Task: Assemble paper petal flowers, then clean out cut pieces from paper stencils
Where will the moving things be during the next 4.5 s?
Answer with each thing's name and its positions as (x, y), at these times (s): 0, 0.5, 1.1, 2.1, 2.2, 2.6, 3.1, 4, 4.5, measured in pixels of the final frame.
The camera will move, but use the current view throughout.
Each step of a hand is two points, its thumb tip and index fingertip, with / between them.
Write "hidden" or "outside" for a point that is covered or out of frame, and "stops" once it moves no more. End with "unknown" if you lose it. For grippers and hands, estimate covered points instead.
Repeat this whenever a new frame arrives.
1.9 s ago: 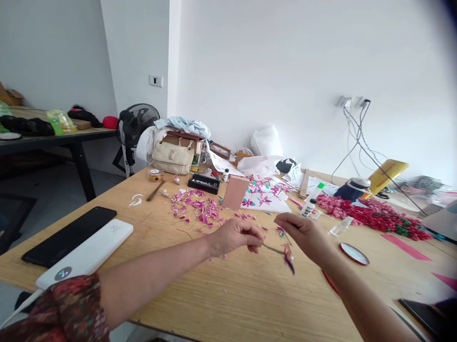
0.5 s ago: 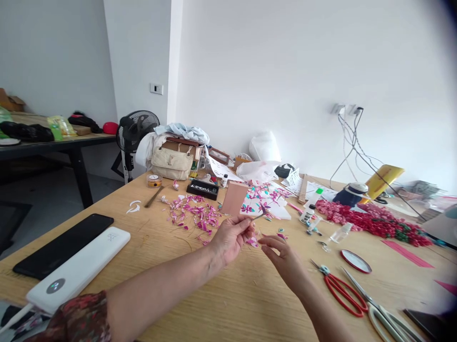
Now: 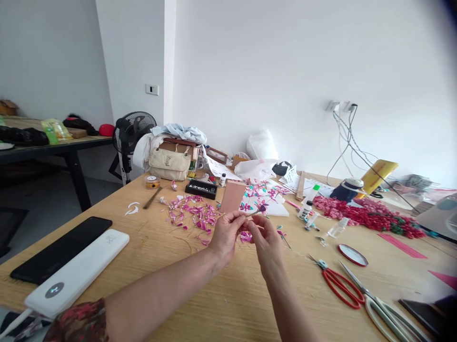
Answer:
pink and purple paper flower on wire stem: (246, 233) (250, 220) (243, 206) (250, 206) stops
right hand: (248, 222)/(250, 219) (251, 215)/(255, 224) (240, 213)/(240, 219) (248, 214)/(246, 220) (247, 215)/(244, 221) (244, 217)/(243, 222) (243, 218)/(242, 225) stops

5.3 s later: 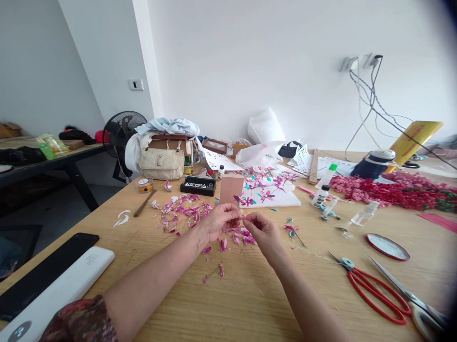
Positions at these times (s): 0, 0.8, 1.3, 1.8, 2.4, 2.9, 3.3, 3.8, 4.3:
pink and purple paper flower on wire stem: (238, 202) (229, 204) (222, 202) (219, 203) (215, 208) (218, 211) (220, 213) (220, 209) (209, 202)
red-handled scissors: (366, 287) (370, 293) (372, 296) outside (242, 289) (237, 285) (234, 289) (265, 290) outside
left hand: (244, 213)/(238, 215) (235, 215)/(229, 217) (230, 214)/(226, 216) (227, 214)/(222, 215) (222, 220)/(219, 220) (225, 225)/(219, 225) (226, 228)/(221, 227) (225, 222)/(221, 223) (213, 214)/(209, 215)
right hand: (241, 219)/(245, 225) (327, 252)/(322, 256) (377, 297)/(382, 307) (349, 326)/(341, 323) (241, 260)/(248, 276) (239, 265)/(244, 274) (237, 260)/(247, 275) (259, 263)/(268, 272) (376, 331)/outside

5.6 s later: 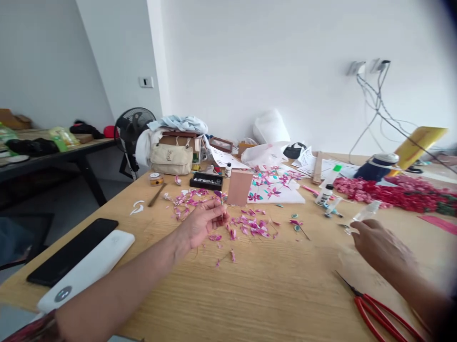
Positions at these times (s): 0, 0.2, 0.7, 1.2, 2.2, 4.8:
pink and purple paper flower on wire stem: (221, 197) (225, 195) (227, 199) (235, 199) (231, 194) (217, 188)
left hand: (228, 210)/(221, 210) (233, 206)/(228, 210) (236, 207)/(231, 212) (239, 210)/(237, 217) (239, 206)/(234, 212) (225, 200)/(218, 204)

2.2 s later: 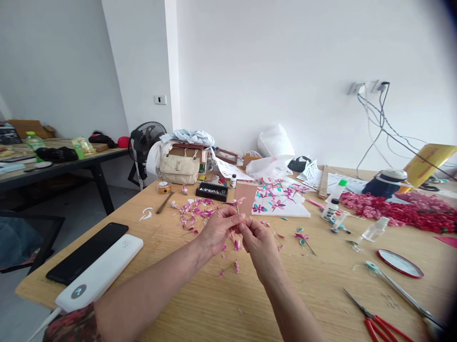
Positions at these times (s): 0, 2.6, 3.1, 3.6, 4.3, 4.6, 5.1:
pink and purple paper flower on wire stem: (237, 204) (223, 198) (222, 198) (233, 204) (241, 220) (258, 240) (257, 251)
red-handled scissors: (378, 326) hidden hidden hidden (280, 240) (293, 235) (285, 235)
left hand: (245, 216)/(239, 221) (231, 209)/(224, 213) (231, 210)/(226, 214) (246, 217)/(240, 219) (263, 228)/(259, 229) (278, 285)/(275, 296) (272, 243)/(272, 240)

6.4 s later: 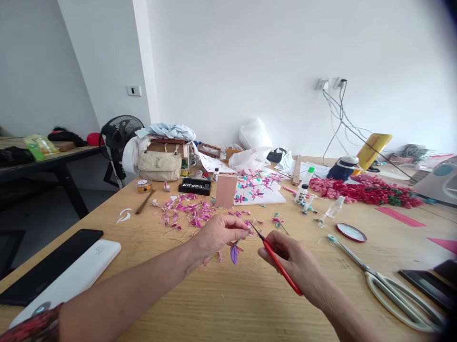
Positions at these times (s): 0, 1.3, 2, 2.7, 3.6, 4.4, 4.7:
pink and purple paper flower on wire stem: (235, 247) (227, 238) (232, 238) (232, 238) (243, 217) (240, 208) (240, 193)
red-handled scissors: (274, 257) (323, 268) stops
left hand: (254, 235)/(254, 234) (243, 226)/(240, 226) (243, 220)/(241, 224) (233, 217)/(235, 210) (238, 201)/(238, 204) (238, 204)/(235, 208) (229, 194)/(230, 197)
right hand: (257, 251)/(270, 257) (320, 264)/(327, 274) (238, 223)/(240, 225) (228, 224)/(232, 230) (240, 207)/(241, 210) (240, 208)/(241, 212) (234, 203)/(233, 212)

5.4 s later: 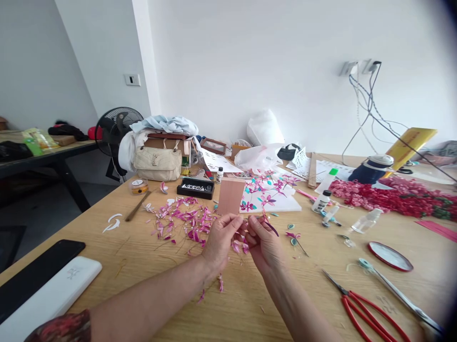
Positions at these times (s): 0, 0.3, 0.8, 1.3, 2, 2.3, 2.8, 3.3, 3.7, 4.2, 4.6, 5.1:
pink and purple paper flower on wire stem: (265, 221) (265, 212) (248, 211) (241, 206) (244, 207) (243, 208) (236, 207) (236, 207) (235, 208) (237, 211) (241, 209) (239, 208)
left hand: (240, 215)/(245, 223) (232, 207)/(241, 216) (243, 216)/(247, 230) (240, 211)/(242, 219) (244, 213)/(243, 223) (245, 214)/(242, 225) (242, 215)/(238, 222) (242, 213)/(238, 221) (242, 216)/(236, 222) (246, 216)/(236, 223) (246, 217)/(236, 224) (243, 215)/(236, 220)
right hand: (250, 216)/(254, 225) (255, 215)/(254, 221) (246, 221)/(241, 228) (240, 225)/(239, 232) (238, 227)/(240, 236) (238, 226)/(240, 237) (235, 230)/(237, 230) (232, 226)/(235, 234) (236, 228)/(235, 236) stops

